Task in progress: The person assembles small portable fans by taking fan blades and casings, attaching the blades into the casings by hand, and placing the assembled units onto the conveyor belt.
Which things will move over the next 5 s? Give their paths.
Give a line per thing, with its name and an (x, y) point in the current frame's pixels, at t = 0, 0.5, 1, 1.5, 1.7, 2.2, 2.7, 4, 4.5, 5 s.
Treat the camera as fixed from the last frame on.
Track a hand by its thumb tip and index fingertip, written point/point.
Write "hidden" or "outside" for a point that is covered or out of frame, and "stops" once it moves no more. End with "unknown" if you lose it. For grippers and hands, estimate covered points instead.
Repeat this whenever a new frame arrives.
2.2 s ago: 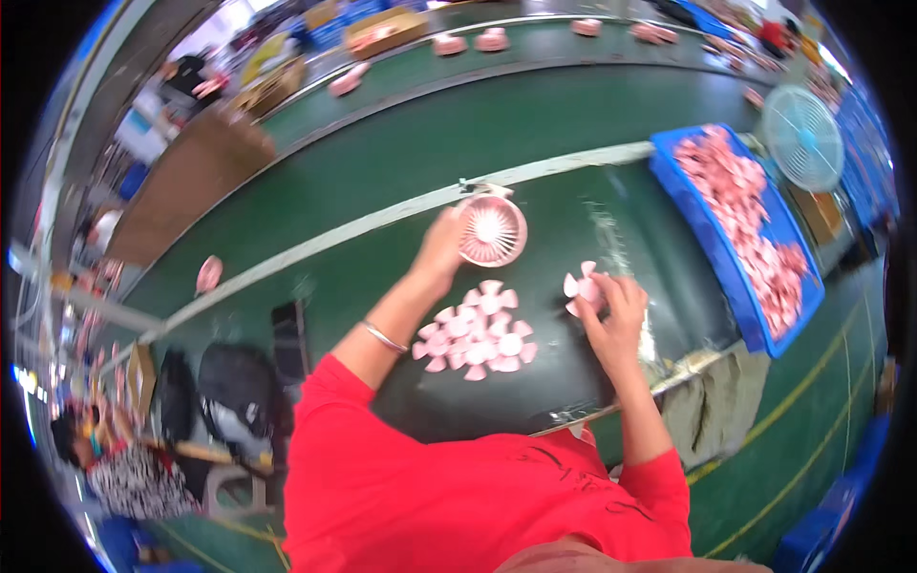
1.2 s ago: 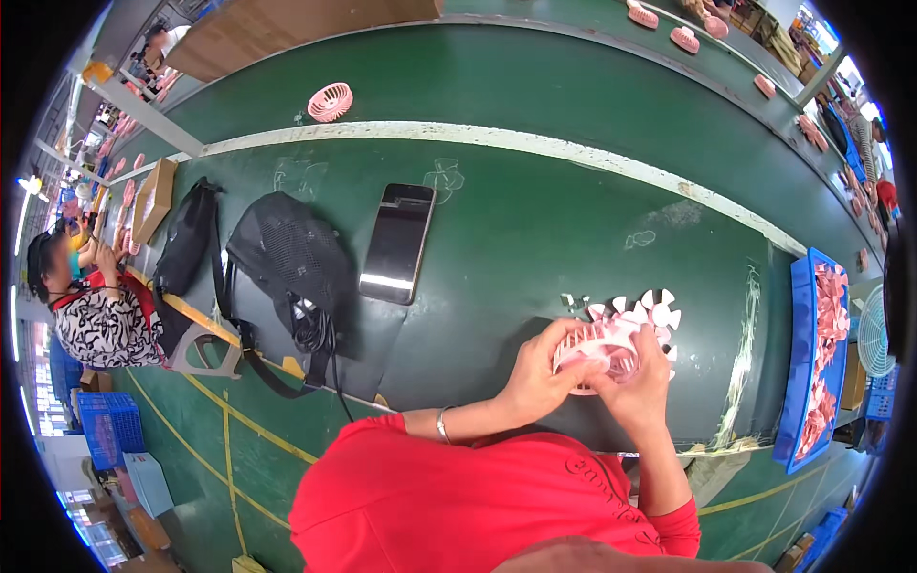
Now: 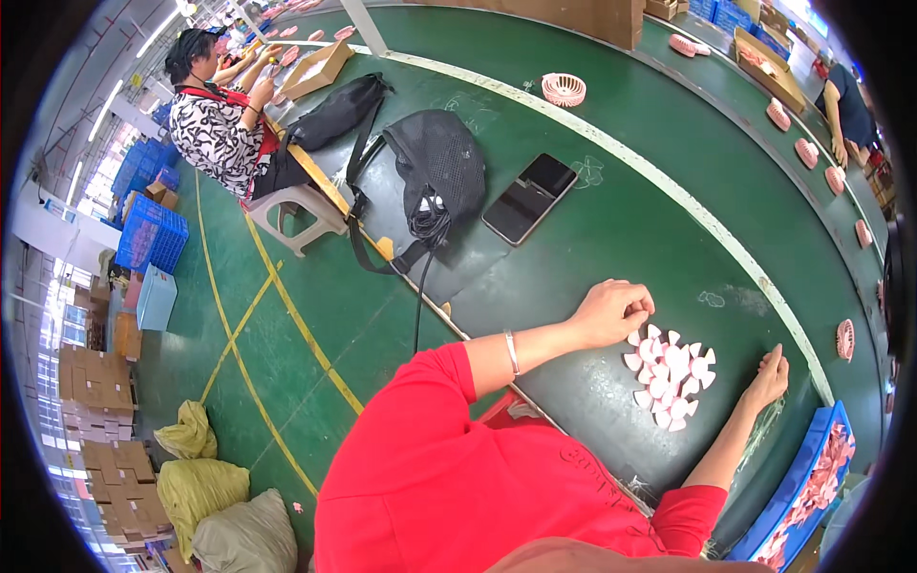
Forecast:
pink round fan casing: (563, 90) (563, 90) (563, 90) (598, 96) (617, 122) (631, 229) (657, 230) (686, 271) (692, 288) (745, 271)
pink fan blade: hidden hidden hidden hidden hidden hidden hidden (692, 273) (696, 285) (740, 268)
pile of pink fan blades: (668, 375) (668, 375) (668, 375) (668, 375) (668, 375) (663, 351) (694, 314) (697, 346) stops
left hand: (643, 314)/(644, 308) (654, 299)/(635, 301) (669, 290)/(669, 281) (674, 284)/(673, 280) (653, 232)/(658, 228) (643, 223)/(656, 213) (629, 205)/(636, 200) (678, 250)/(682, 256) (694, 282)/(688, 263) (695, 271)/(681, 240)
right hand: (780, 343)/(766, 356) (774, 351)/(778, 344) (680, 190)/(676, 158) (635, 133)/(647, 135) (652, 168)/(668, 180) (623, 386)/(651, 328) (670, 315)/(685, 287) (687, 283)/(696, 262) (685, 291)/(702, 266) (737, 278)/(746, 269)

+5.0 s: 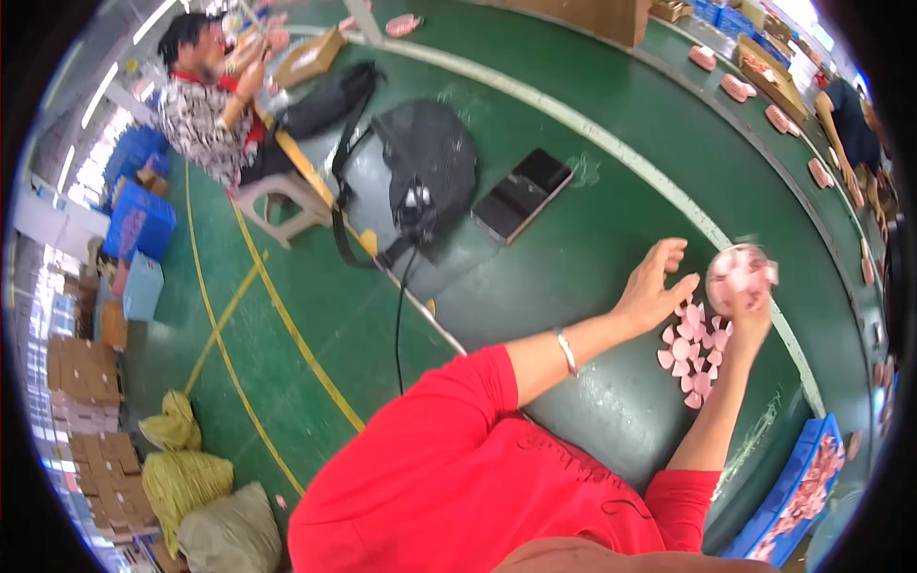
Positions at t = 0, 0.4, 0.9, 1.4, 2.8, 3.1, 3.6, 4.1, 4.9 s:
pink round fan casing: (739, 279) (851, 383) stops
pile of pink fan blades: (695, 352) (695, 352) (695, 352) hidden (701, 329) (695, 335) (680, 327) (681, 323) (664, 318)
pink fan blade: hidden hidden hidden hidden hidden hidden hidden (716, 299) (713, 330)
left hand: (694, 279)/(680, 245) (700, 288)/(691, 266) (722, 303)/(715, 291) (708, 388)/(735, 330) (688, 329)/(706, 309) (676, 332)/(694, 308) (678, 339)/(699, 311) (680, 325)/(693, 292) (645, 230)/(640, 207)
right hand: (734, 288)/(744, 279) (772, 303)/(775, 304) (747, 323)/(756, 322) (758, 321)/(770, 328) (727, 336)/(736, 334) (703, 324)/(715, 323) (696, 297)/(701, 296) (715, 304)/(719, 303) (709, 335)/(723, 327)

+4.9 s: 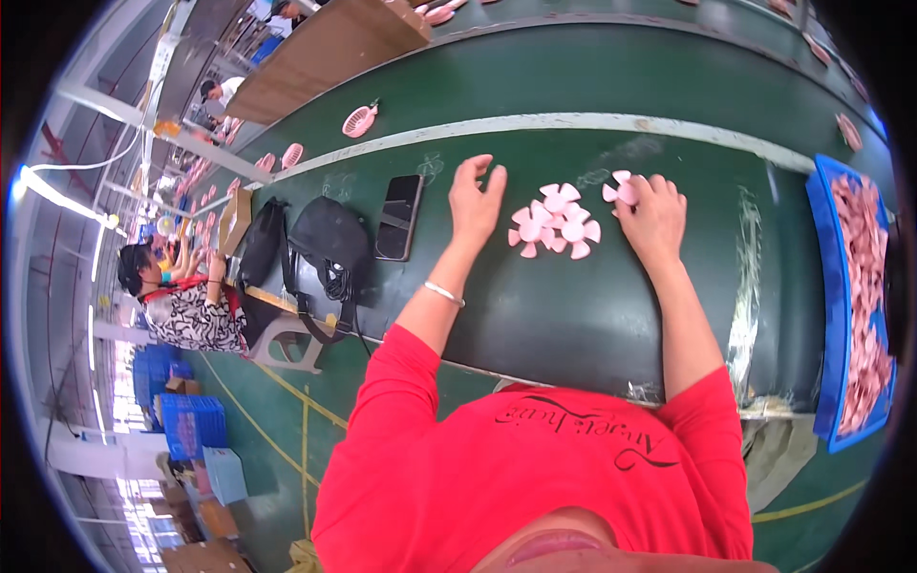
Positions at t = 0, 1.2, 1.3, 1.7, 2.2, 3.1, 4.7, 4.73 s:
pink round fan casing: (360, 122) (463, 86) (481, 113) (536, 223) (551, 259) (524, 255) (771, 158) (771, 158)
pink fan blade: (625, 192) (643, 190) (629, 184) (554, 232) (554, 247) (525, 261) hidden hidden
left hand: (499, 171)/(486, 158) (439, 87)/(442, 96) (462, 105)/(469, 116) (513, 218)/(530, 200) (549, 246)/(545, 222) (536, 256)/(529, 238) (609, 442)/(625, 438) (621, 450)/(634, 446)
right hand: (626, 198)/(631, 182) (639, 203)/(645, 178) (628, 201)/(635, 171) (563, 262)/(562, 227) (560, 272)/(569, 243) (531, 263)/(553, 229) (720, 392)/(745, 388) (719, 404)/(743, 401)

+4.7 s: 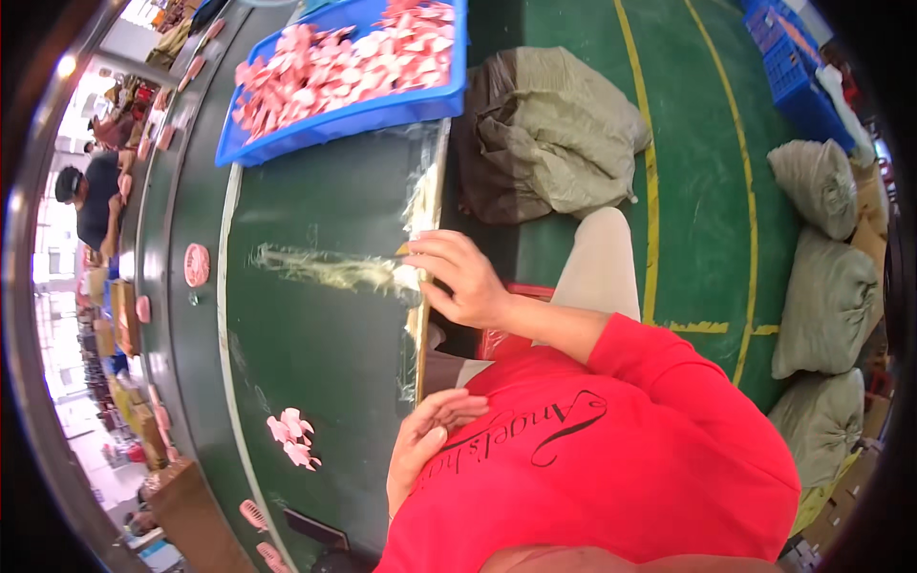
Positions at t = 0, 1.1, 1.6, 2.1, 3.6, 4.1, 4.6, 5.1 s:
pink fan blade: hidden hidden hidden hidden (475, 286) (529, 274) (501, 211) (501, 194)
left hand: (446, 430)/(467, 390) (500, 230)/(501, 232) (482, 225)/(480, 227) (454, 234)/(454, 234) (480, 277)/(469, 282) (537, 258)/(537, 260) (493, 206)/(498, 208) (493, 187)/(500, 194)
right hand: (435, 276)/(422, 253) (515, 181)/(516, 172) (496, 204)/(494, 196) (502, 194)/(496, 186) (521, 204)/(513, 197) (528, 187)/(528, 177) (509, 205)/(507, 201) (508, 193)/(510, 185)

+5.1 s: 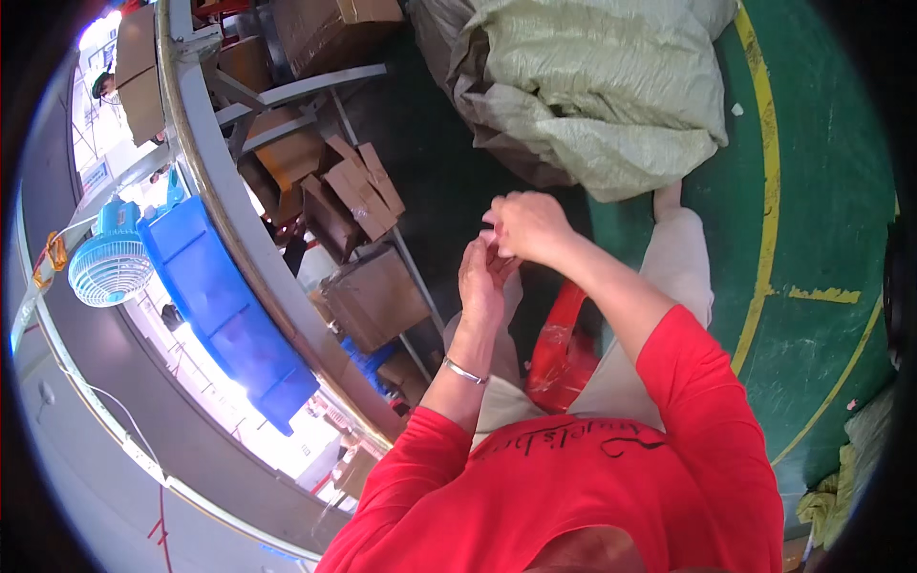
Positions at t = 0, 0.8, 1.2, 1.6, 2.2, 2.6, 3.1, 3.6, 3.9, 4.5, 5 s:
pink fan blade: (496, 239) (490, 238) (480, 289) (374, 294) (336, 425) (328, 456) (326, 463) (363, 414) (365, 416) stops
pink round fan casing: hidden hidden hidden hidden hidden hidden (264, 374) (264, 374) (264, 374) (280, 369) (340, 429)
pink round fan casing: hidden hidden hidden hidden hidden hidden (304, 415) (304, 415) (304, 415) (305, 384) (316, 435)
pink round fan casing: hidden hidden hidden hidden hidden hidden hidden (322, 421) (322, 421) (298, 435) (326, 480)
left hand: (479, 239)/(497, 236) (504, 344)/(506, 325) (482, 282)/(494, 270) (373, 279)/(376, 276) (354, 439)/(336, 417) (329, 454)/(314, 448) (328, 462)/(317, 457) (326, 401)/(311, 398) (273, 344)/(262, 341) (290, 343)/(283, 339) (348, 403)/(340, 404)
right hand: (502, 240)/(504, 218) (495, 236)/(498, 229) (495, 279)/(484, 267) (507, 201)/(502, 185) (535, 166)/(533, 146) (581, 176)/(574, 157) (471, 335)/(462, 336) (401, 452)/(389, 453) (370, 426)/(356, 424) (371, 430)/(361, 424) (370, 422)/(363, 417)

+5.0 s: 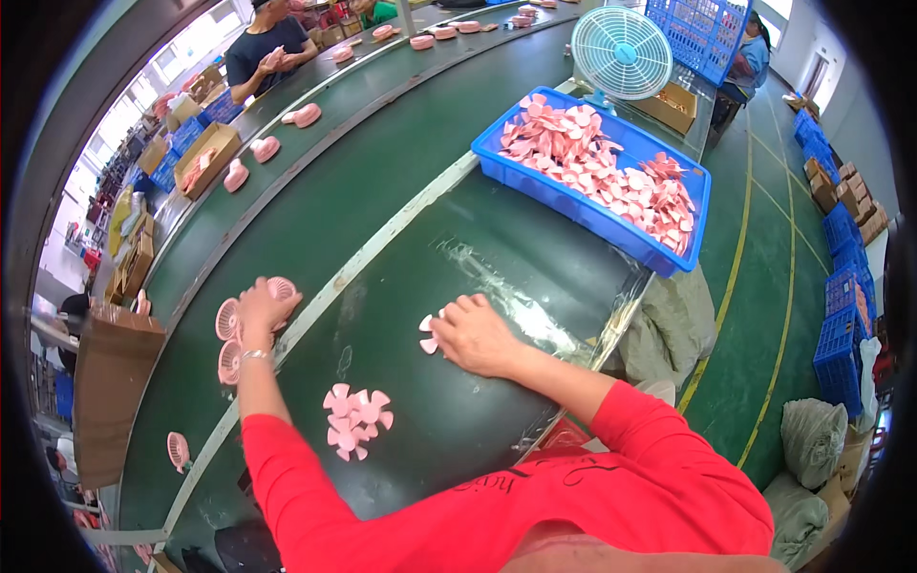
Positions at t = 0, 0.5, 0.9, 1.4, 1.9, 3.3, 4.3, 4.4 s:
pink fan blade: (437, 334) (435, 272) (356, 291) (381, 310) (395, 321) hidden hidden hidden
pink round fan casing: (278, 298) (299, 260) (330, 319) (356, 337) (375, 337) (457, 114) stops
pink round fan casing: (312, 261) (251, 336) (251, 336) (251, 336) (251, 336) (267, 314) (423, 389) (423, 385)
pink fan blade: hidden hidden hidden hidden hidden (411, 381) (429, 371) (429, 369)
pink fan blade: hidden hidden hidden hidden hidden (387, 359) (397, 331) (397, 331)
left hand: (296, 293)/(266, 280) (278, 234)/(310, 220) (314, 276)/(350, 273) (371, 314)/(363, 297) (391, 317)/(384, 307) (257, 299)/(263, 299) (433, 367)/(418, 350) (432, 364)/(417, 348)
right hand: (442, 340)/(443, 328) (436, 287)/(432, 265) (357, 309)/(343, 288) (372, 330)/(391, 290) (387, 333)/(412, 305) (419, 386)/(404, 369) (430, 374)/(441, 344) (430, 372)/(442, 342)

